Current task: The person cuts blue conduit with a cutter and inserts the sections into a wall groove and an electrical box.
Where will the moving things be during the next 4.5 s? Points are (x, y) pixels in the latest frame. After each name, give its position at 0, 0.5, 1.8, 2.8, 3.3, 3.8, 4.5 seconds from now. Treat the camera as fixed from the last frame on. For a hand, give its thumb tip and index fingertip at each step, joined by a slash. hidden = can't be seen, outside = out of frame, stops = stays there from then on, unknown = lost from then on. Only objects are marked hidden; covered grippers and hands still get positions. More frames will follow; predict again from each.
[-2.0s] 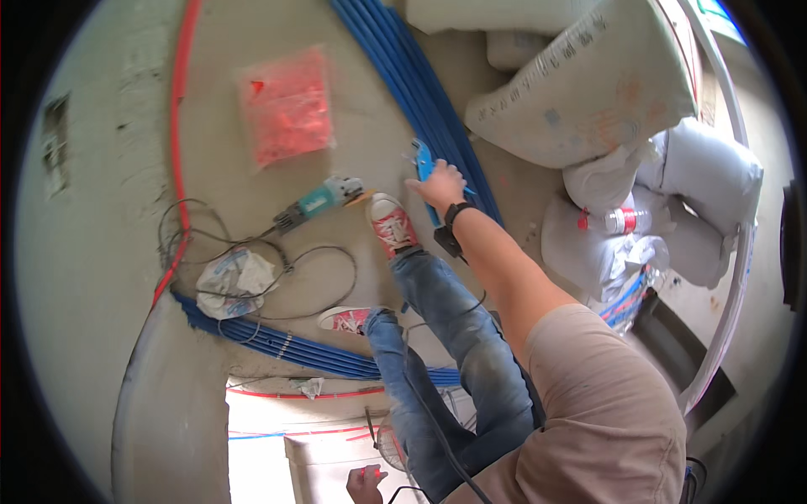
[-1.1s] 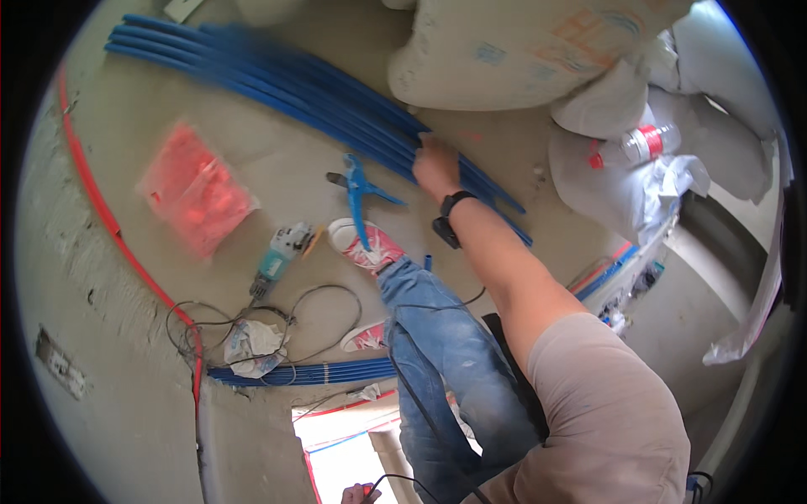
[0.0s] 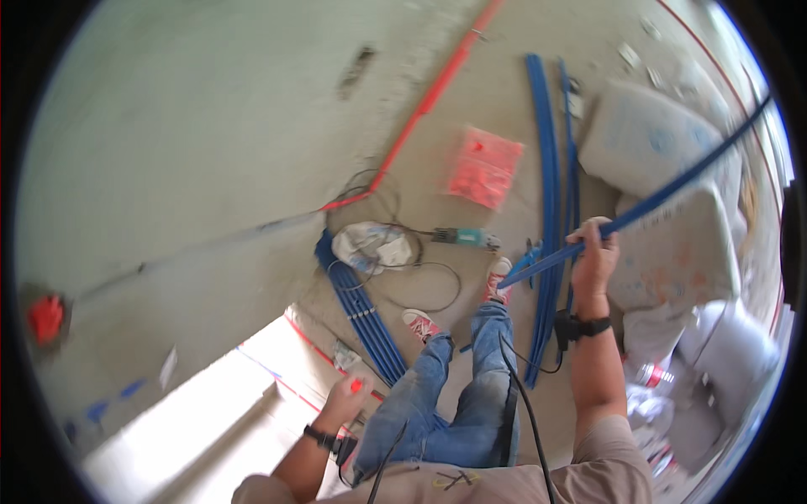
blue conduit pipe: (649, 204) (510, 416) hidden hidden (63, 387) (135, 277) (150, 260)
small red conduit coupling: (357, 384) (339, 406) hidden hidden hidden hidden hidden
left hand: (370, 385)/(368, 383) (350, 401)/(330, 378) (232, 482)/(227, 474) (230, 428)/(227, 419) (339, 427)/(338, 424) (436, 468)/(428, 464) (371, 456)/(367, 451)

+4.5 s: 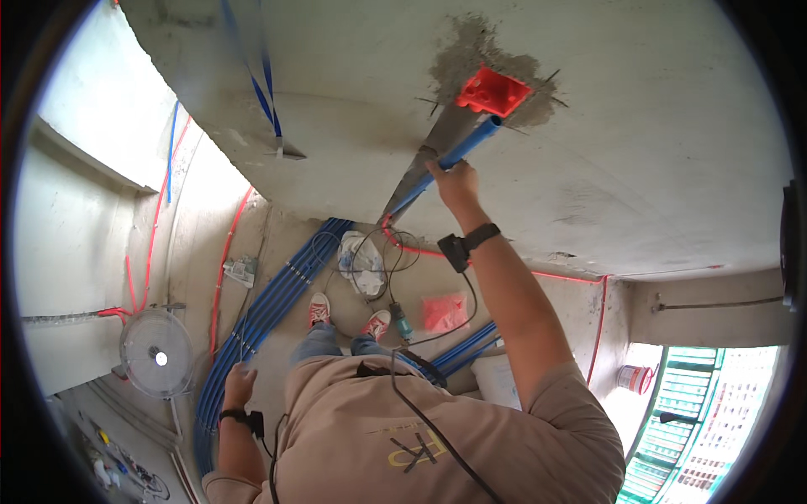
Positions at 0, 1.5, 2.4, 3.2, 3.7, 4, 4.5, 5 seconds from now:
blue pipe cutter: (413, 366) (413, 366) (413, 366) (413, 366) (413, 366) (409, 364) (444, 356) (493, 341)
blue conduit pipe: (435, 171) (468, 234) (419, 185) (430, 156) (389, 163) (381, 144) (422, 169) (435, 174)
left hand: (254, 372)/(244, 364) (397, 222)/(392, 211) (391, 228)/(389, 213) (422, 198)/(420, 164) (441, 104)/(441, 91) (419, 77)/(416, 66) (455, 118)/(447, 93) (484, 122)/(476, 99)
right hand: (428, 164)/(440, 168) (454, 245)/(447, 249) (447, 146)/(447, 148) (446, 236)/(454, 230) (417, 368)/(413, 374) (393, 358)/(388, 364) (443, 338)/(445, 342) (484, 337)/(492, 338)

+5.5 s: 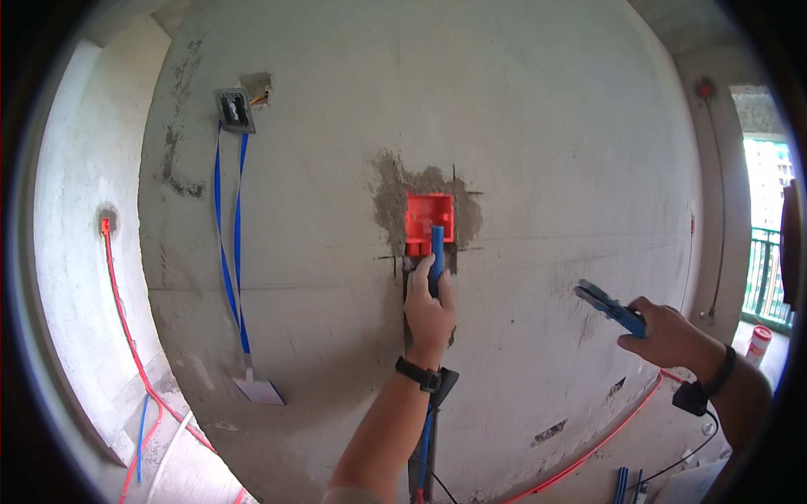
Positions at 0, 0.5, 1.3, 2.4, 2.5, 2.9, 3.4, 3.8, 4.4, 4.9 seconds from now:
blue pipe cutter: (612, 309) (508, 267) (472, 263) (511, 259) (558, 290) (564, 492) outside stops
blue conduit pipe: (429, 409) (450, 258) (446, 268) (429, 374) (429, 371) (408, 351) (387, 361) (389, 375) (390, 380) (405, 375)
left hand: (446, 274)/(432, 258) (448, 277)/(435, 260) (452, 279)/(440, 260) (445, 270)/(453, 293) (439, 266)/(440, 280) (432, 270)/(412, 263) (420, 277)/(407, 277) (427, 269)/(414, 274) (424, 270)/(411, 281) (425, 264)/(407, 264)
right hand: (626, 340)/(640, 317) (525, 296)/(551, 282) (487, 292)/(514, 279) (540, 278)/(548, 263) (576, 313)/(586, 302) outside (506, 472)/(506, 463) (416, 407)/(410, 418) (411, 404)/(408, 408) (419, 399)/(413, 412)

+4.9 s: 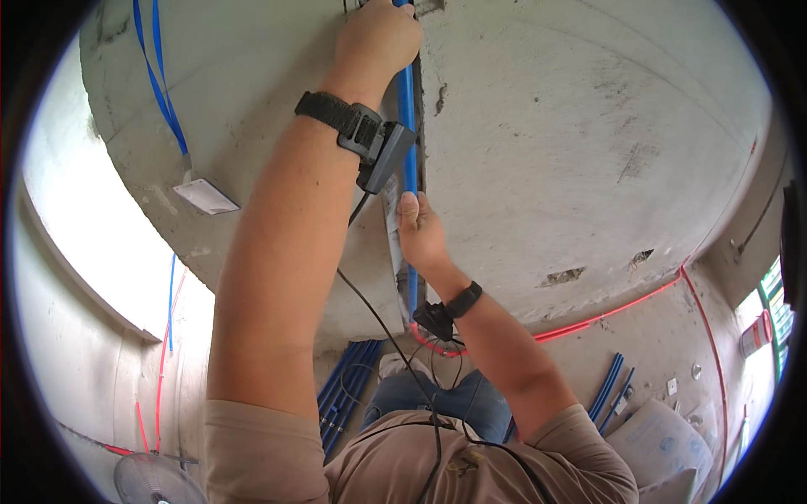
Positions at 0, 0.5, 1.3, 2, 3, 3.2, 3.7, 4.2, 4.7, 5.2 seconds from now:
blue conduit pipe: (410, 170) (406, 186) (413, 137) (306, 216) stops
blue conduit pipe: hidden hidden hidden hidden (571, 436) (571, 436) (572, 432) (662, 441) (575, 136) (456, 129)
left hand: (407, 9)/(386, 14) outside (407, 5)/(413, 3) (401, 54)/(406, 43) (277, 187)/(274, 181) unknown
right hand: (407, 196)/(403, 214) (397, 208)/(410, 208) (397, 233)/(404, 219) (399, 277)/(400, 264) (525, 501)/(531, 501) (524, 499)/(526, 500) (531, 486)/(531, 489) (709, 369)/(699, 383) (525, 37)/(528, 52) (408, 62)/(398, 81)

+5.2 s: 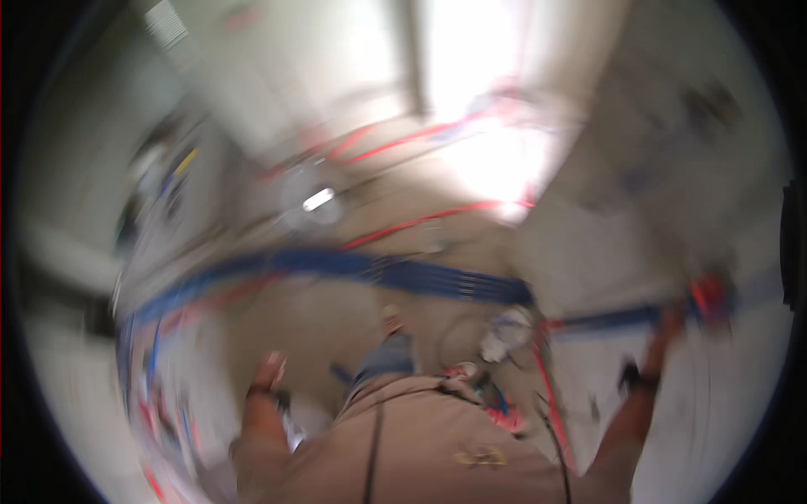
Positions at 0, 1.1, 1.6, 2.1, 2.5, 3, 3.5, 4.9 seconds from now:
blue conduit pipe: (662, 311) (189, 223) (160, 233) (122, 254) (109, 268) (77, 241) (62, 276) hidden
left hand: (284, 359)/(280, 364) (211, 346)/(206, 349) (174, 336)/(176, 341) (118, 300)/(117, 304) (101, 286)/(99, 286) (127, 376)/(130, 382) (123, 360)/(125, 363) (123, 368)/(125, 371)
right hand: (669, 295)/(662, 290) (178, 163)/(175, 180) (133, 208)/(140, 219) (115, 232)/(115, 228) (116, 249)/(115, 242) (85, 240)/(88, 241) (61, 249)/(63, 251) unknown

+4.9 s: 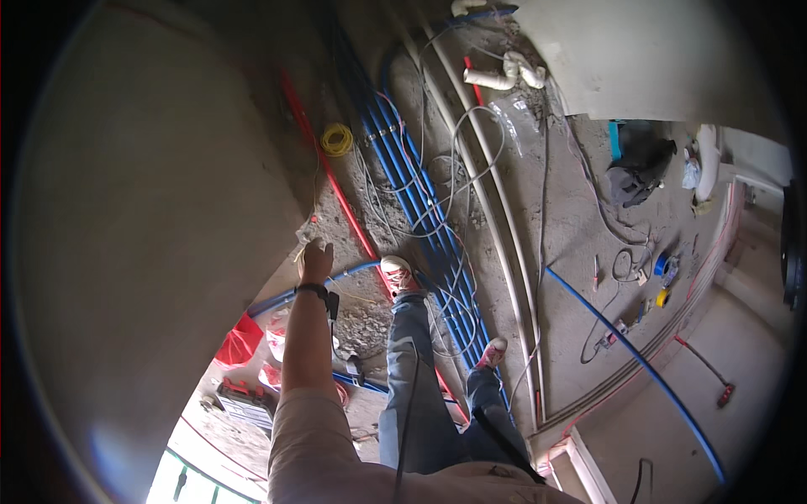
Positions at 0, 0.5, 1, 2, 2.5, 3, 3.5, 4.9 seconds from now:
blue conduit pipe: hidden hidden (711, 399) outside outside outside outside outside
metal bending spring with yellow wire: hidden (301, 231) (271, 484) outside outside outside outside outside
left hand: (330, 244)/(320, 239) (335, 227)/(337, 234) (322, 476)/(316, 466) unknown

